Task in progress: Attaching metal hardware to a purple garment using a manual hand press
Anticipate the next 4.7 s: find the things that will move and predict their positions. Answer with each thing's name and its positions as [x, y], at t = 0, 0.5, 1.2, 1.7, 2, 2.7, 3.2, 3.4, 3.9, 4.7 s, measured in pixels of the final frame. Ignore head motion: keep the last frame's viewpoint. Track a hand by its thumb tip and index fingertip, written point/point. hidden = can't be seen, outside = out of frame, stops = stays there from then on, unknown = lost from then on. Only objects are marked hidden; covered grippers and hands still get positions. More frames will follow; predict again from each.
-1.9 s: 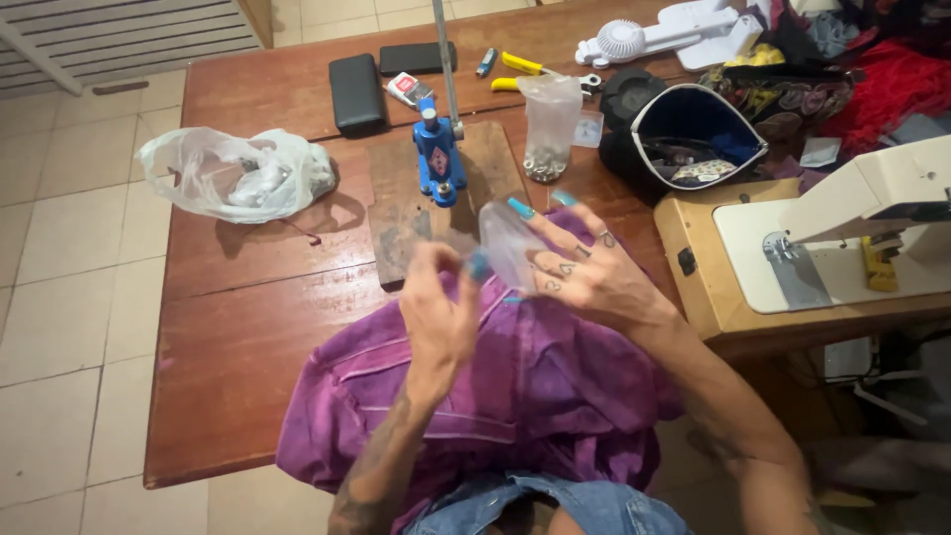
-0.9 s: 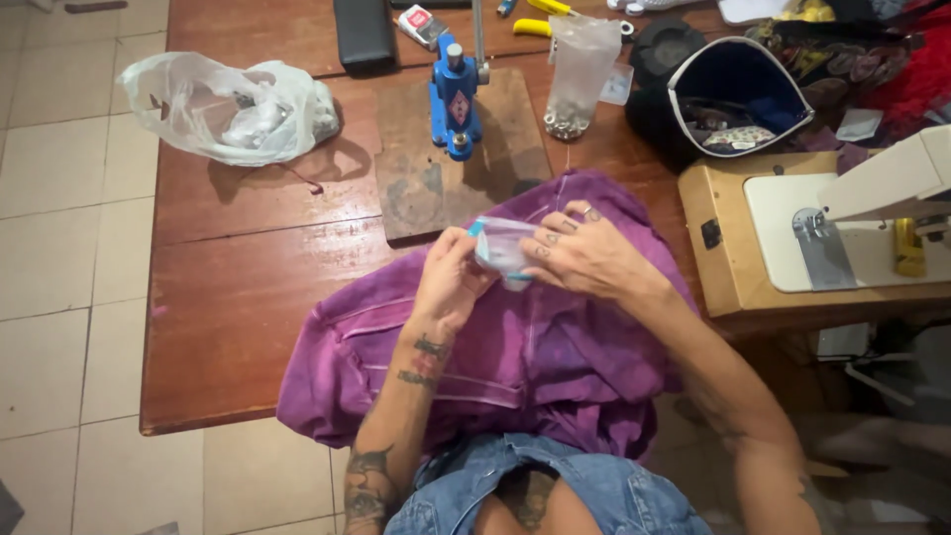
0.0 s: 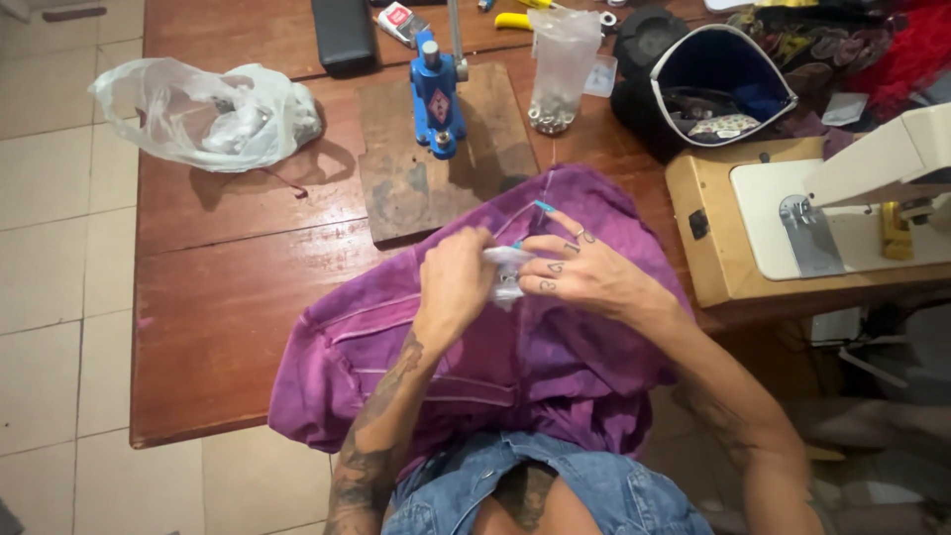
small clear plastic bag: [505, 275] [510, 258] [517, 240] [537, 250] [527, 252] [525, 252] [528, 251] [528, 251] [528, 251] [628, 78]
left hand: [487, 267]/[491, 255] [488, 252]/[484, 238] [509, 241]/[504, 224] [483, 258]/[480, 236] [497, 285]/[487, 250] [481, 287]/[475, 259] [477, 282]/[472, 268] [477, 283]/[471, 269] [473, 285]/[471, 272] [479, 285]/[478, 274]
right hand: [529, 291]/[518, 284] [553, 280]/[537, 272] [531, 273]/[522, 264] [557, 271]/[548, 258] [555, 268]/[543, 259] [542, 260]/[526, 250] [540, 121]/[531, 110] [500, 111]/[488, 103] [495, 105]/[480, 86] [644, 55]/[642, 34]

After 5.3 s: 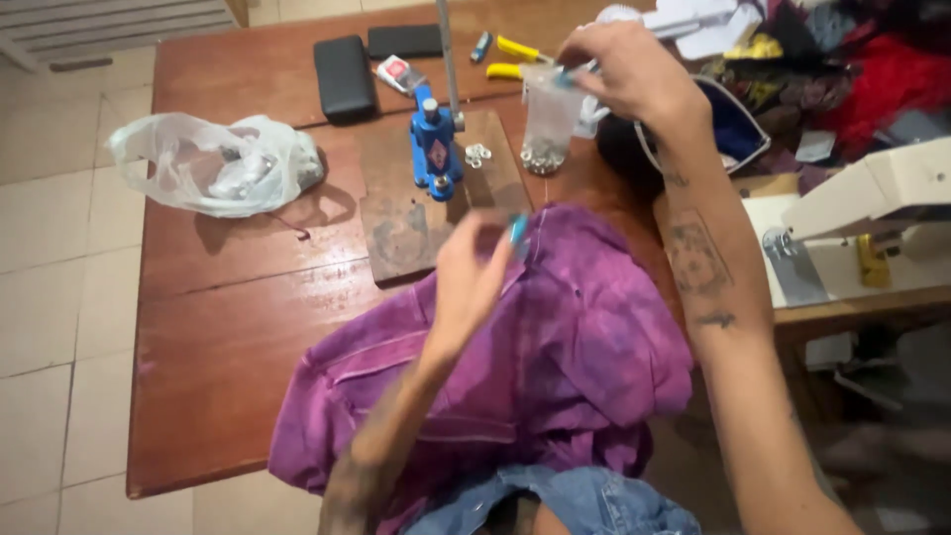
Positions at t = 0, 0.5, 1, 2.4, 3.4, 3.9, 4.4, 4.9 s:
tall clear bag of metal eyelets: [550, 122] [562, 137] [563, 165] [563, 163] [567, 170] [559, 165] stops
left hand: [518, 225]/[513, 225] [534, 129]/[531, 133] [545, 168]/[541, 168] [553, 180]/[565, 172] [545, 188]/[552, 186] [554, 187]/[571, 179] [541, 174]/[562, 157] [543, 191]/[550, 183]
right hand: [570, 76]/[561, 61] [604, 140]/[591, 132] [576, 148]/[575, 151] [573, 158]/[569, 154] [586, 174]/[580, 164] [573, 189]/[563, 168] [567, 183]/[576, 170] [571, 171]/[580, 164]

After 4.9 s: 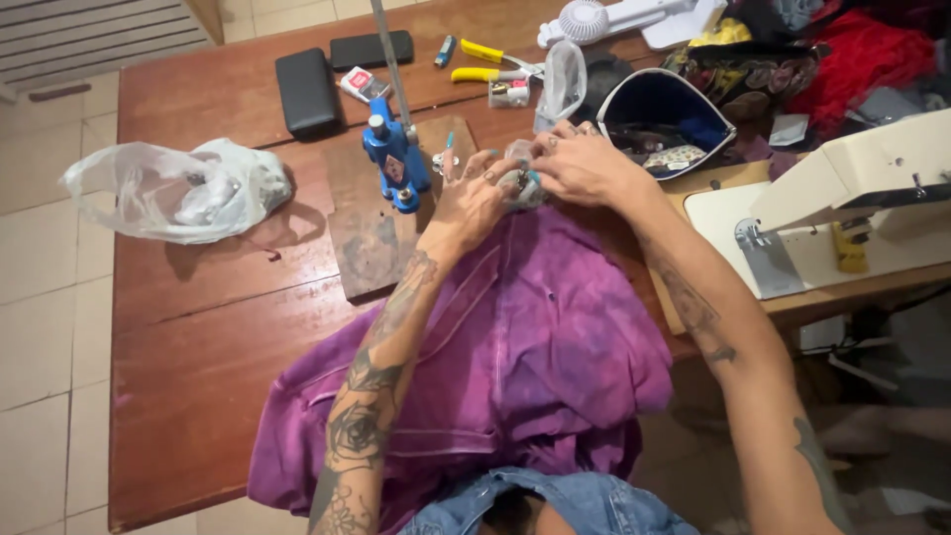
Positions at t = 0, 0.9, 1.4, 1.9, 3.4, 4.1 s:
purple tie-dye garment: [480, 372] [480, 372] [480, 372] [473, 377] [471, 376] [498, 364]
tall clear bag of metal eyelets: [522, 177] [519, 165] [519, 163] [524, 165] [522, 151] [522, 151]
left hand: [507, 202]/[515, 194] [503, 186]/[511, 181] [505, 244]/[517, 231] [367, 358]/[359, 329] [348, 368]/[339, 325] [343, 380]/[332, 334]
right hand: [533, 181]/[544, 172] [521, 166]/[513, 162] [527, 167]/[508, 155] [546, 162]/[524, 150] [504, 314]/[491, 267] [601, 229]/[611, 187]

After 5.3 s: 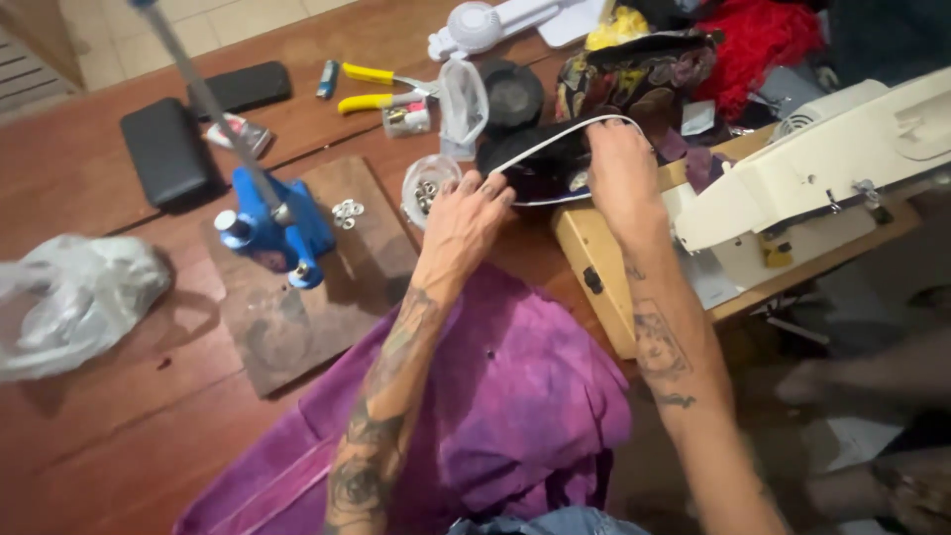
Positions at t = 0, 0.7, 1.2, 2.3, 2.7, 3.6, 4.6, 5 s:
slim black pen-like tool: hidden hidden hidden hidden hidden hidden [563, 120] [611, 102]
left hand: [506, 203]/[511, 199] [504, 188]/[509, 181] [497, 194]/[499, 195] [502, 202]/[499, 209] [501, 211]/[500, 212] [505, 205]/[504, 208] [506, 203]/[502, 198] [502, 260]/[500, 253]
right hand: [604, 159]/[594, 146] [549, 185]/[561, 165] [565, 203]/[568, 199] [532, 183]/[557, 174] [533, 183]/[554, 169] [522, 189]/[555, 181] [534, 132]/[540, 114] [580, 99]/[594, 93]

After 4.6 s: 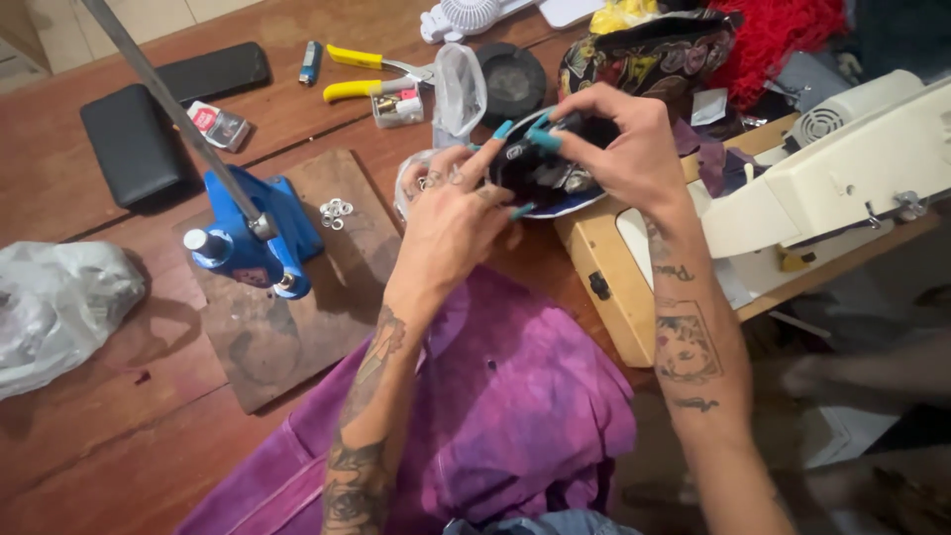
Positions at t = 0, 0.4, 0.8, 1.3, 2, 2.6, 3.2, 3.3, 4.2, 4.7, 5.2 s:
purple tie-dye garment: [453, 425] [453, 425] [434, 431] [429, 420] [414, 448] [403, 447] [391, 472] [388, 472] [396, 495] [371, 508] [375, 499]
black pouch with white zipper: [553, 163] [550, 190] stops
slim black pen-like tool: [580, 122] [638, 105] [538, 327] [522, 311] [508, 298] [524, 353] [434, 364] [449, 370] [518, 316] [523, 340] [480, 408]
left hand: [512, 209]/[508, 204] [513, 285]/[510, 275] outside [223, 532]/outside outside outside outside outside outside outside outside
right hand: [546, 135]/[553, 114] [601, 102]/[617, 94] [511, 340]/[517, 323] [450, 333]/[507, 279] [504, 312]/[518, 296] [497, 363]/[541, 349] [423, 411]/[434, 357] [429, 420]/[440, 361] [491, 320]/[526, 316] [503, 334]/[507, 324] [461, 428]/[424, 375]

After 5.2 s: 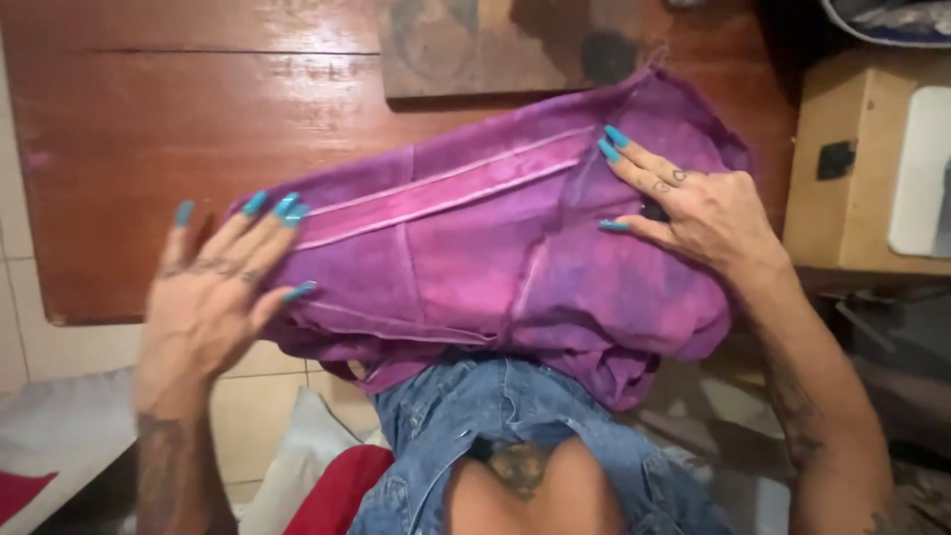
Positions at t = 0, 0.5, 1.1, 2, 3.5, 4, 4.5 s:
purple tie-dye garment: [502, 245] [508, 243] [508, 243] [459, 284] outside [103, 164] [344, 125]
slim black pen-like tool: [654, 211] [682, 201] [695, 199] [496, 204] hidden hidden [647, 138]
left hand: [309, 296]/[300, 211] [460, 248]/[443, 164] [484, 260]/[503, 167] [343, 361]/[344, 380] [54, 445]/outside unknown
right hand: [612, 225]/[609, 146] [636, 226]/[628, 141] [650, 230]/[643, 137] [456, 258]/[400, 153] unknown

